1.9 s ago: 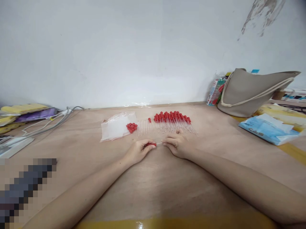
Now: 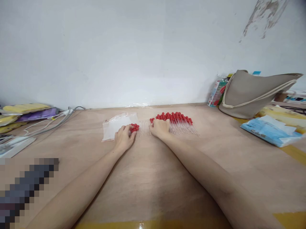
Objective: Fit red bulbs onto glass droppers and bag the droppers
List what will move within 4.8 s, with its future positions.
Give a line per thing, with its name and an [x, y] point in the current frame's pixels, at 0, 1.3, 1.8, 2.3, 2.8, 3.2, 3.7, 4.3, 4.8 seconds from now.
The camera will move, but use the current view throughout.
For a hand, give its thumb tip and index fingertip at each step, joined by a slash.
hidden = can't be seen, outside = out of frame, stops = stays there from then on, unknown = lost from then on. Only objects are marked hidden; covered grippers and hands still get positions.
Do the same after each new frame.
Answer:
red rubber bulb: [132, 130] [150, 144] [152, 140] [153, 144] [154, 146] [153, 147] [152, 145] hidden hidden
clear glass dropper tube: hidden [166, 141] [164, 141] [162, 144] [163, 146] [162, 147] [160, 145] hidden hidden
left hand: [135, 132]/[134, 128] [153, 146]/[153, 140] [154, 142]/[156, 141] [155, 145]/[157, 144] [156, 148]/[159, 148] [157, 150]/[158, 148] [156, 147]/[158, 146] [153, 146]/[155, 146] [153, 147]/[155, 146]
right hand: [152, 125]/[154, 127] [171, 142]/[169, 142] [169, 143]/[169, 144] [168, 146]/[166, 147] [169, 144]/[167, 146] [167, 145]/[167, 149] [163, 146]/[165, 151] [156, 122]/[158, 126] [153, 123]/[157, 126]

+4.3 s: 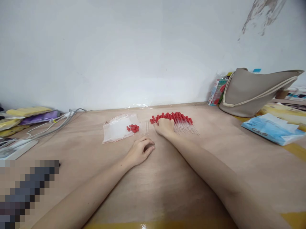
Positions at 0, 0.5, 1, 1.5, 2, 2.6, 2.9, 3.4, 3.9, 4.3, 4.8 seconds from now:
red rubber bulb: [129, 128] [129, 128] [128, 128] [124, 127] [151, 146] [153, 144] [154, 146] [154, 148] [153, 149] [150, 148] hidden
clear glass dropper tube: hidden hidden hidden [157, 128] [171, 139] [163, 145] [163, 146] [163, 147] [162, 148] [158, 147] hidden
left hand: [153, 147]/[155, 146] [154, 148]/[155, 147] [128, 128]/[129, 126] [125, 127]/[123, 125] [152, 146]/[154, 147] [154, 146]/[155, 145] [155, 147]/[158, 146] [157, 149]/[158, 148] [157, 150]/[159, 149] [153, 150]/[155, 147] [147, 143]/[145, 137]
right hand: [156, 123]/[158, 126] [153, 124]/[157, 126] [149, 129]/[150, 130] [157, 129]/[157, 130] [178, 142]/[174, 141] [170, 147]/[168, 149] [169, 147]/[167, 149] [169, 147]/[167, 149] [166, 148]/[167, 152] [161, 147]/[163, 153] [158, 123]/[159, 127]

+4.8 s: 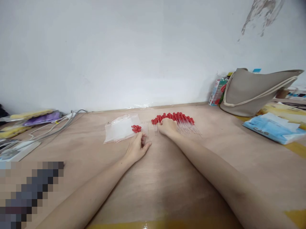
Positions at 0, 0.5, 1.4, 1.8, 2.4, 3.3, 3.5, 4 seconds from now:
red rubber bulb: hidden hidden hidden [134, 127] [153, 141] [154, 144] stops
clear glass dropper tube: hidden hidden [155, 126] [168, 133] [165, 141] [163, 143] stops
left hand: [149, 143]/[147, 138] [140, 131]/[138, 129] [139, 130]/[139, 131] [135, 128]/[133, 125] [154, 143]/[156, 141] [156, 145]/[158, 144] [158, 147]/[159, 147] [157, 146]/[158, 144]
right hand: [160, 123]/[161, 127] [151, 126]/[154, 128] [157, 130]/[159, 130] [174, 138]/[168, 134] [170, 143]/[170, 144] [169, 144]/[166, 146] stops

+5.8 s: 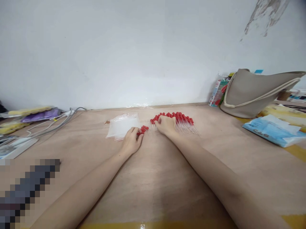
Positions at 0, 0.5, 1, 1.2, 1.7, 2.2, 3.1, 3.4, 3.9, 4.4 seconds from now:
red rubber bulb: hidden hidden [143, 132] [148, 137] [154, 144] [155, 141] [155, 148] [155, 146] [169, 118] hidden
clear glass dropper tube: hidden hidden [152, 120] [163, 129] [168, 140] [164, 142] [164, 148] [163, 147] [173, 127] hidden
left hand: [142, 134]/[142, 134] [141, 134]/[144, 129] [143, 133]/[141, 133] [147, 140]/[149, 134] [156, 144]/[157, 143] [156, 143]/[157, 143] [159, 150]/[160, 149] [158, 150]/[159, 148] [144, 136]/[145, 131] [143, 135]/[143, 134]
right hand: [157, 121]/[159, 123] [150, 127]/[152, 128] [153, 123]/[155, 125] [164, 130]/[163, 127] [173, 142]/[171, 143] [170, 145]/[169, 146] [167, 146]/[170, 150] [165, 146]/[170, 151] [173, 121]/[172, 125] [168, 121]/[169, 121]

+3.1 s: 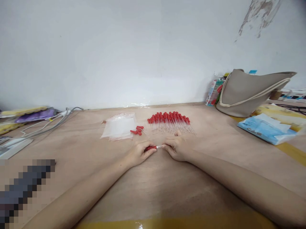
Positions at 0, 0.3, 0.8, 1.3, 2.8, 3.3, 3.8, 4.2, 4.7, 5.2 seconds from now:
red rubber bulb: [152, 148] [152, 146] [166, 118] hidden hidden hidden hidden hidden hidden hidden
clear glass dropper tube: [161, 147] [159, 146] [170, 127] hidden hidden hidden hidden hidden hidden hidden
red rubber bulb: hidden hidden hidden hidden [144, 135] [150, 138] [149, 138] [151, 142] [152, 142] [153, 145]
left hand: [155, 150]/[156, 148] [154, 149]/[156, 147] [141, 135]/[142, 131] [139, 135]/[140, 133] [144, 137]/[146, 135] [151, 140]/[152, 139] [152, 140]/[152, 139] [153, 144]/[154, 142] [154, 144]/[155, 141] [155, 146]/[157, 144]
right hand: [164, 145]/[167, 150] [161, 145]/[166, 151] [170, 121]/[169, 124] [165, 120]/[166, 121] [164, 141]/[166, 141] [164, 139]/[165, 140] [163, 141]/[161, 141] [166, 140]/[161, 141] [163, 142]/[159, 142] [161, 145]/[157, 145]

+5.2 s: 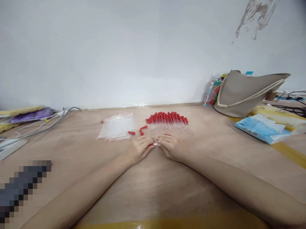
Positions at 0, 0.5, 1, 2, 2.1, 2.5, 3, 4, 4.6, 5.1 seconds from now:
red rubber bulb: [152, 145] [149, 140] [150, 116] hidden hidden hidden hidden hidden hidden hidden
red rubber bulb: [131, 133] [131, 133] [131, 133] [130, 133] [130, 134] [135, 135] [146, 147] [149, 142] [149, 145] [150, 142]
clear glass dropper tube: hidden hidden hidden hidden hidden [148, 128] [162, 144] [157, 143] [157, 144] [157, 141]
left hand: [153, 146]/[156, 144] [151, 143]/[151, 135] [141, 136]/[141, 135] [132, 135]/[134, 133] [130, 136]/[134, 131] [135, 137]/[140, 132] [149, 147]/[152, 145] [151, 144]/[152, 144] [152, 146]/[152, 145] [152, 144]/[154, 141]
right hand: [160, 145]/[155, 145] [158, 140]/[158, 142] [151, 121]/[151, 121] [147, 129]/[148, 127] [146, 130]/[148, 128] [151, 129]/[152, 130] [163, 144]/[166, 141] [162, 142]/[161, 144] [161, 143]/[161, 145] [162, 142]/[159, 142]

